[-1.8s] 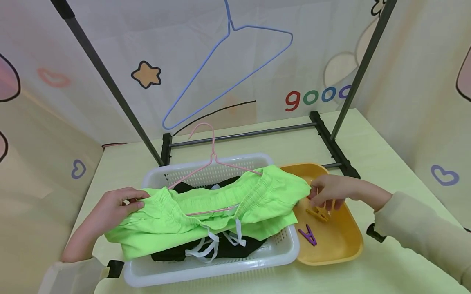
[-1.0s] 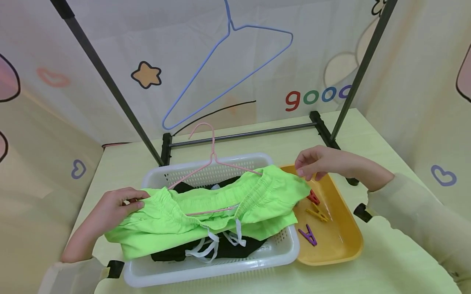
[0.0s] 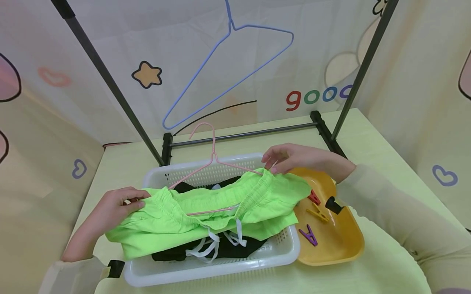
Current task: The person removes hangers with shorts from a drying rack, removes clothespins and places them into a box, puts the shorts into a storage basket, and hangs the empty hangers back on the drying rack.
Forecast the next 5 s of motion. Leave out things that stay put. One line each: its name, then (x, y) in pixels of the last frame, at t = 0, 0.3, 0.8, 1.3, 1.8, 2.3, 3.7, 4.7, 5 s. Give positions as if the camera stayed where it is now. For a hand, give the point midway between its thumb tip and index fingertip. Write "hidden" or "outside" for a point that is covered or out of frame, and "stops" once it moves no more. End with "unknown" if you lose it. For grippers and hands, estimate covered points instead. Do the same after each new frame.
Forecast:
neon green shorts: (210, 214) (211, 214) (211, 214) (211, 214) (212, 214) (214, 214) (224, 209) stops
pink wire hanger: (215, 181) (216, 181) (216, 182) (217, 181) (217, 179) (218, 179) (212, 183) (207, 187) (204, 189)
left hand: (156, 197) (157, 197) (157, 197) (158, 195) (168, 189) (178, 184) (205, 169) (206, 178) (202, 178)
right hand: (267, 166) (263, 168) (261, 174) (261, 177) (263, 175) (263, 176) (263, 178) (269, 185) (276, 188)

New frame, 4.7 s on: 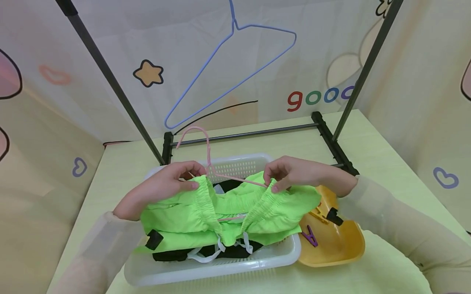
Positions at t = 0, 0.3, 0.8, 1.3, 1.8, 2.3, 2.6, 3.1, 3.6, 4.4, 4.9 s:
neon green shorts: (225, 211) (225, 211) (221, 210) (218, 211) (215, 211) (217, 211) (218, 210) (220, 211) (223, 212) stops
pink wire hanger: (208, 188) (206, 189) (193, 187) (189, 183) (183, 181) (185, 181) (187, 181) (195, 179) (202, 178) (205, 176) (223, 173)
left hand: (208, 179) (203, 179) (191, 177) (184, 176) (176, 174) (180, 174) (184, 174) (191, 172) (197, 169) stops
right hand: (270, 186) (277, 190) (291, 191) (297, 191) (296, 192) (285, 186) (282, 177) (273, 168) (262, 170) (258, 172) (277, 167)

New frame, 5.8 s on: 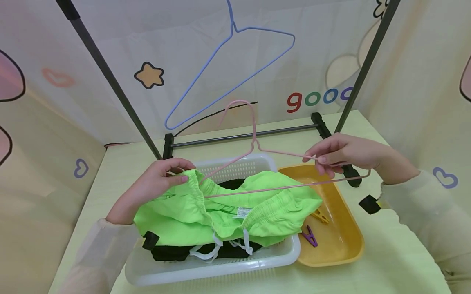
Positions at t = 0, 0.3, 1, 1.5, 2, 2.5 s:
pink wire hanger: (257, 167) (269, 162) (304, 142) (321, 121) (334, 99) (356, 76)
left hand: (197, 172) (197, 172) (198, 172) (198, 174) (197, 179) (187, 181)
right hand: (309, 161) (320, 158) (352, 144) (363, 130) (374, 111) (395, 91)

